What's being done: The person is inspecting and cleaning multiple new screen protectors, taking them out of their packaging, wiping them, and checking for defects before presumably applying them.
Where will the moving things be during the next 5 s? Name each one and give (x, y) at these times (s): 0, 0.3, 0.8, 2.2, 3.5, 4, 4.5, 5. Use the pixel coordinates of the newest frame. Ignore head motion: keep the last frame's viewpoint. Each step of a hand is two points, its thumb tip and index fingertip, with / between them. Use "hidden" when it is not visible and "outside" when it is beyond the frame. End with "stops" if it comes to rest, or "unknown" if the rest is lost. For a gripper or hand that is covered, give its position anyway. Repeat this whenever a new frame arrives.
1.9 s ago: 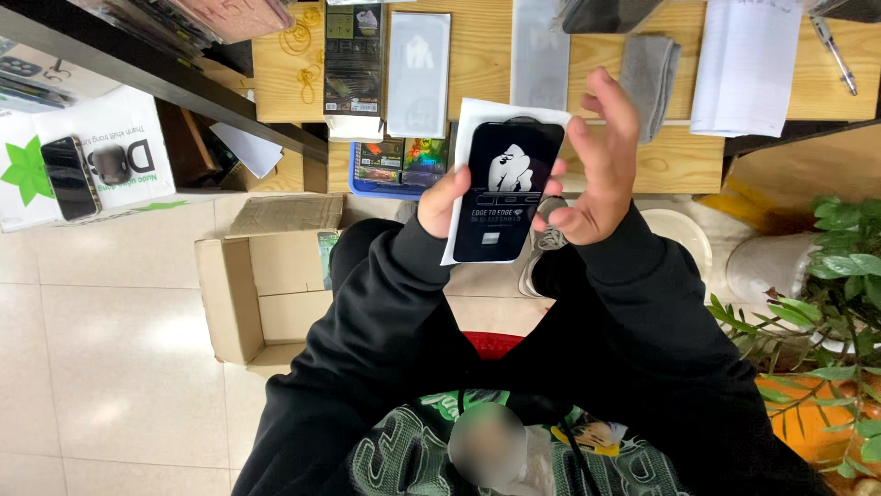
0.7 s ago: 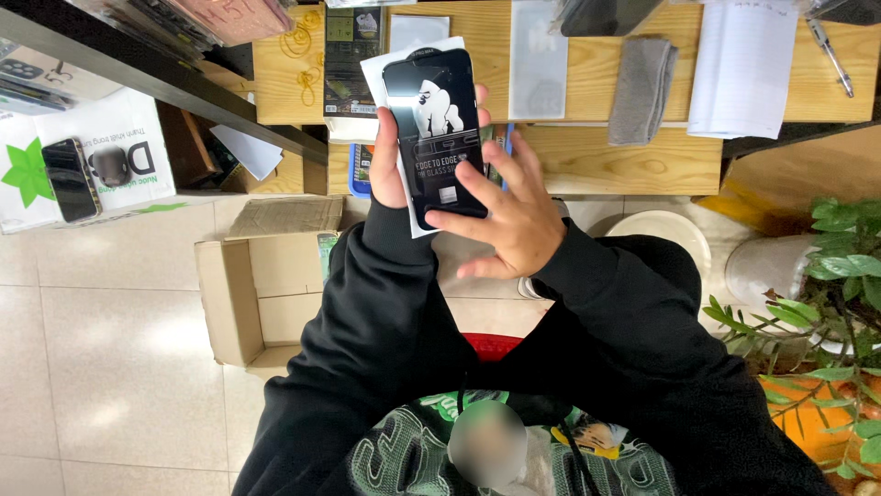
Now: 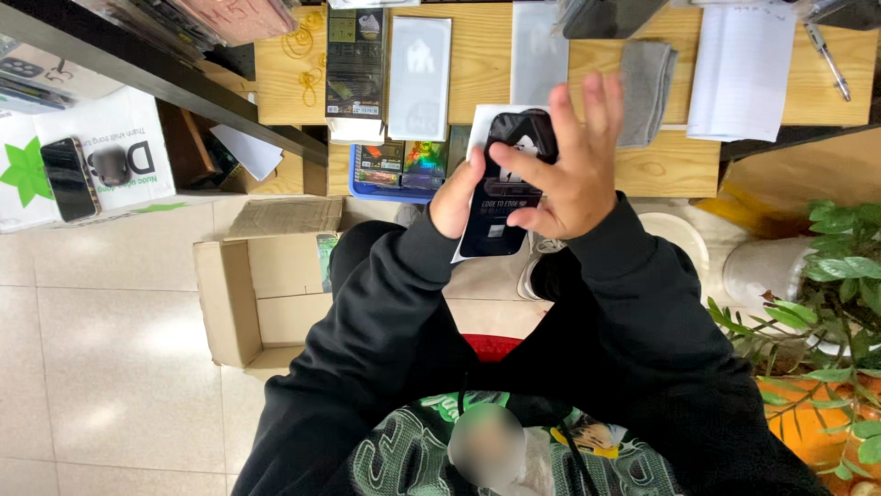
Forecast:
black glass screen protector: (504, 186) (513, 189) (507, 191) (443, 133) (432, 131) (509, 204) (478, 199) (450, 140)
white protector sleeve: (478, 152) (482, 147) (484, 143) (401, 134) (402, 142) (489, 182) (494, 174) (429, 158)
left hand: (478, 146)/(532, 135) (486, 155)/(543, 170) (484, 152)/(526, 136) (390, 102)/(466, 78) (379, 100)/(448, 84) (494, 146)/(537, 164) (477, 145)/(506, 149) (416, 110)/(468, 123)
right hand: (515, 231)/(491, 153) (547, 201)/(545, 110) (512, 211)/(499, 129) (450, 272)/(419, 210) (499, 225)/(484, 169) (555, 204)/(549, 117) (508, 284)/(479, 207) (502, 319)/(462, 254)

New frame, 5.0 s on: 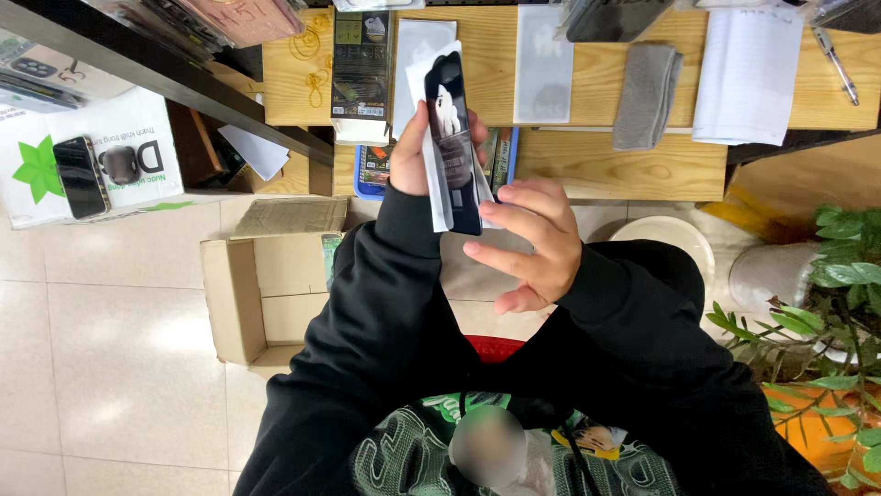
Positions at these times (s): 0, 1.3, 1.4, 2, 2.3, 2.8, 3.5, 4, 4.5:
black glass screen protector: (453, 141) (436, 141) (430, 140) (462, 158) (463, 167) (501, 187) (522, 169) (580, 156) (565, 160)
white protector sleeve: (432, 158) (428, 211) (432, 214) (442, 143) (438, 142) (477, 160) (495, 176) (466, 156) (481, 161)
left hand: (420, 110)/(472, 123) (383, 97)/(421, 76) (376, 97)/(421, 76) (466, 123)/(446, 73) (458, 120)/(449, 77) (489, 148)/(501, 102) (537, 185)/(513, 103) (470, 145)/(494, 120) (484, 152)/(500, 117)
right hand: (502, 319)/(463, 254) (485, 271)/(454, 215) (492, 268)/(460, 212) (494, 285)/(471, 243) (499, 276)/(469, 235) (533, 219)/(501, 163) (540, 166)/(535, 98) (637, 112)/(586, 64) (621, 112)/(580, 66)

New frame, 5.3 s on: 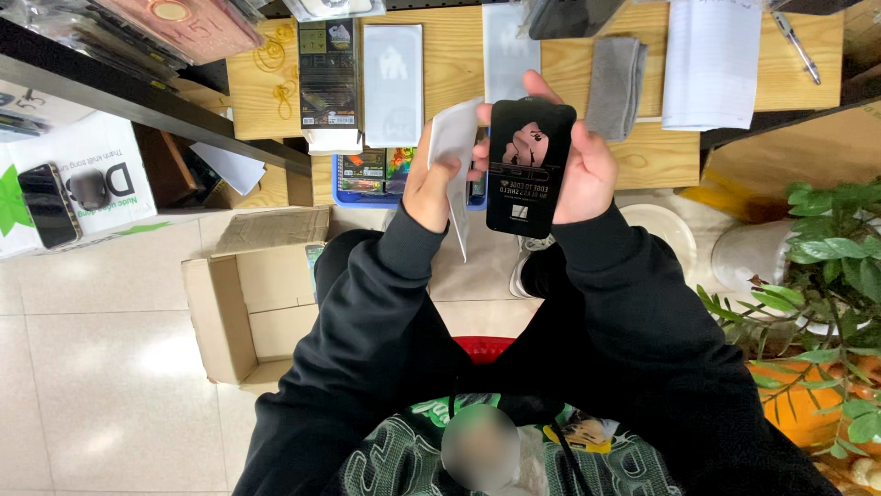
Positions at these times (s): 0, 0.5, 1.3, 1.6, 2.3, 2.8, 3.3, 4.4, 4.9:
black glass screen protector: (527, 167) (522, 154) (471, 181) (462, 194) (475, 195) (500, 208) (511, 218) (577, 147) (640, 115)
white protector sleeve: (456, 165) (465, 154) (423, 175) (411, 179) (427, 182) (458, 194) (459, 217) (470, 167) (519, 185)
left hand: (455, 168)/(470, 120) (481, 172)/(475, 108) (424, 158)/(502, 164) (407, 162)/(503, 178) (416, 167)/(511, 181) (467, 186)/(527, 182) (472, 172)/(546, 221) (454, 137)/(451, 166) (512, 189)/(487, 198)
right hand: (574, 125)/(529, 80) (541, 119)/(529, 72) (552, 153)/(545, 93) (550, 159)/(506, 130) (551, 169)/(527, 122) (573, 205)/(531, 124) (557, 201)/(511, 111) (589, 159)/(566, 67) (738, 74)/(612, 53)

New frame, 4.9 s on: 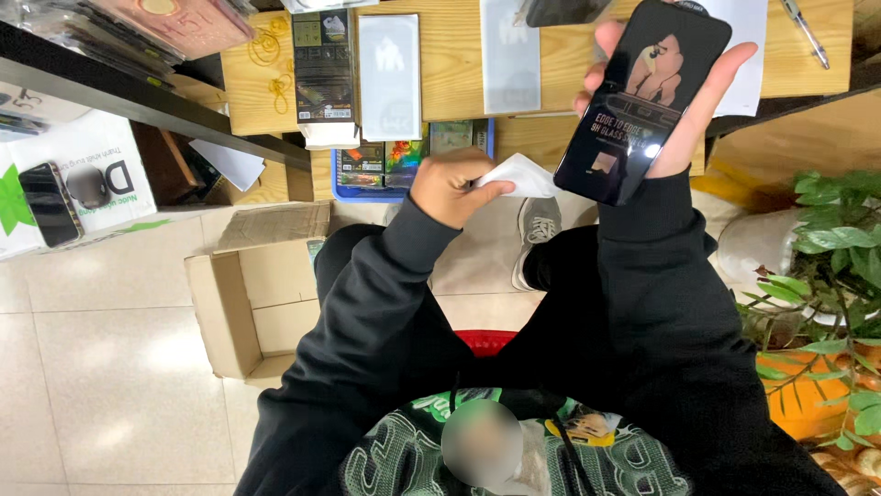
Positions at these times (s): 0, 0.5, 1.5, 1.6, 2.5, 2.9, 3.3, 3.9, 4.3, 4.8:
black glass screen protector: (641, 102) (607, 126) (544, 119) (536, 120) (505, 190) hidden hidden hidden hidden hidden
white protector sleeve: (518, 176) (515, 219) (519, 222) (517, 218) (501, 197) (468, 158) (477, 120) (482, 136) (481, 131) (484, 119)
left hand: (510, 180)/(485, 189) (522, 210)/(497, 215) (498, 166)/(520, 177) (493, 161)/(516, 170) (476, 142)/(499, 162) (430, 120)/(450, 129) (436, 124)/(410, 105) (474, 145)/(422, 129) (462, 139)/(418, 124) (439, 126)/(432, 104)
right hand: (744, 57)/(612, 37) (695, 81)/(596, 43) (611, 85)/(544, 48) (596, 89)/(533, 59) (515, 153)/(505, 132) (486, 170)/(489, 131) (512, 122)/(533, 118) (489, 141)/(536, 124) (495, 136)/(537, 119) (520, 123)/(530, 110)

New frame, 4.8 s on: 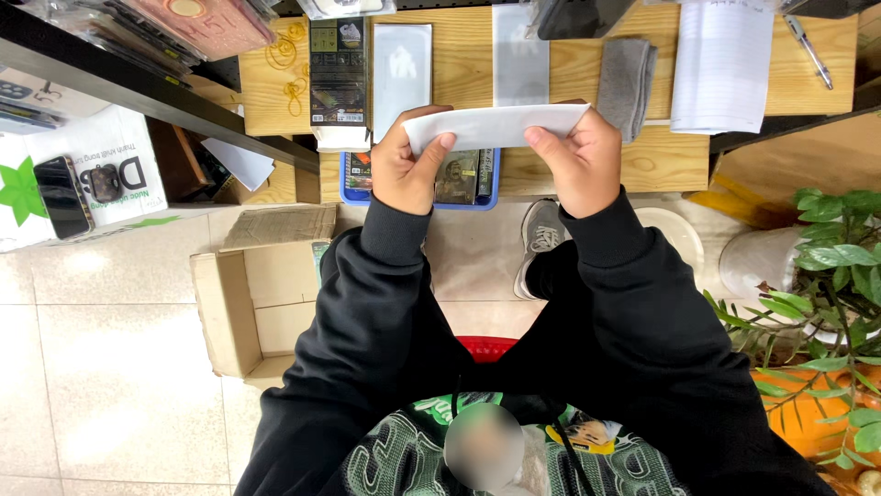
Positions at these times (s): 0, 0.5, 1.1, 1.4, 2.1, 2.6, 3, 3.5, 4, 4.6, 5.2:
white protector sleeve: (494, 127) (474, 118) (498, 133) (495, 141) (488, 130) (527, 51) (521, 60) (516, 66) stops
left hand: (450, 133)/(444, 111) (440, 127)/(376, 69) (483, 152)/(453, 129) (480, 151)/(442, 137) (451, 129)/(438, 122) (431, 251)/(433, 280) outside outside outside/(429, 492) (426, 458)/(455, 444) (375, 223)/(379, 209)
right hand: (528, 132)/(539, 120) (501, 154)/(559, 61) (513, 137)/(542, 125) (498, 149)/(545, 134) (524, 127)/(534, 123) (538, 94)/(533, 69) (523, 119)/(514, 87) (530, 117)/(514, 104) (537, 119)/(515, 103) (504, 134)/(510, 129) (410, 135)/(407, 153)

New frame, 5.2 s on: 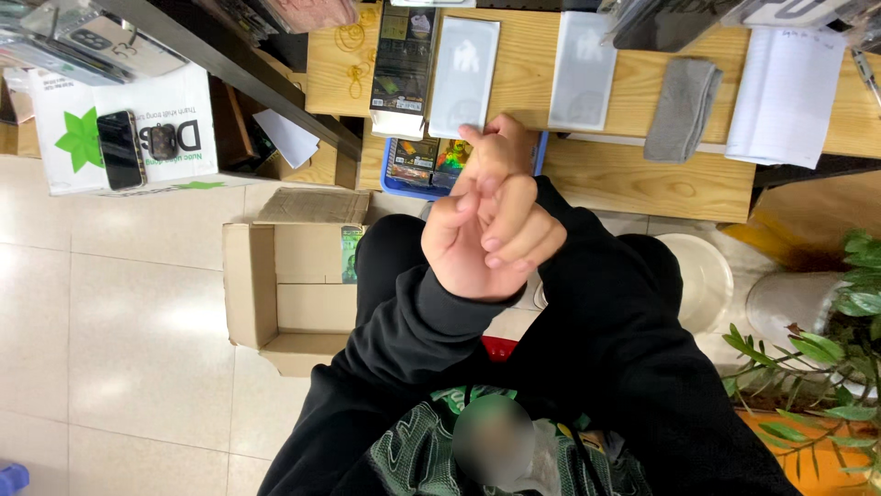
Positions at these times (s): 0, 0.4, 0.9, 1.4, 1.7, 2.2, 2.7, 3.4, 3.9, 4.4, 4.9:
white protector sleeve: (464, 77) (473, 77) (503, 99) (507, 104) (514, 111) (524, 114) (507, 145) (512, 151) (562, 234) (572, 247) (580, 253)
black glass screen protector: hidden hidden hidden hidden hidden hidden hidden (519, 71) (609, 167) (630, 179) (707, 135)
folded gray cloth: (683, 109) (683, 109) (683, 109) (703, 69) (710, 64) (723, 82) (723, 82) (723, 82) (723, 82) (723, 82) hidden
left hand: (470, 193)/(477, 179) (371, 82)/(383, 82) (492, 96)/(472, 79) (511, 112)/(507, 96) (518, 114)/(517, 100) (532, 116)/(522, 114) (454, 98)/(536, 65) (464, 104)/(570, 127) (542, 160)/(595, 186) (556, 177)/(608, 187) (587, 204)/(641, 235)
right hand: (479, 125)/(472, 142) (494, 123)/(494, 133) (549, 155)/(551, 154) (653, 109)/(673, 75) (658, 105)/(670, 72) (564, 155)/(571, 173) (511, 200)/(513, 225) (530, 201)/(522, 193) (680, 199)/(607, 122) (674, 202)/(631, 126) (812, 104)/(769, 57)

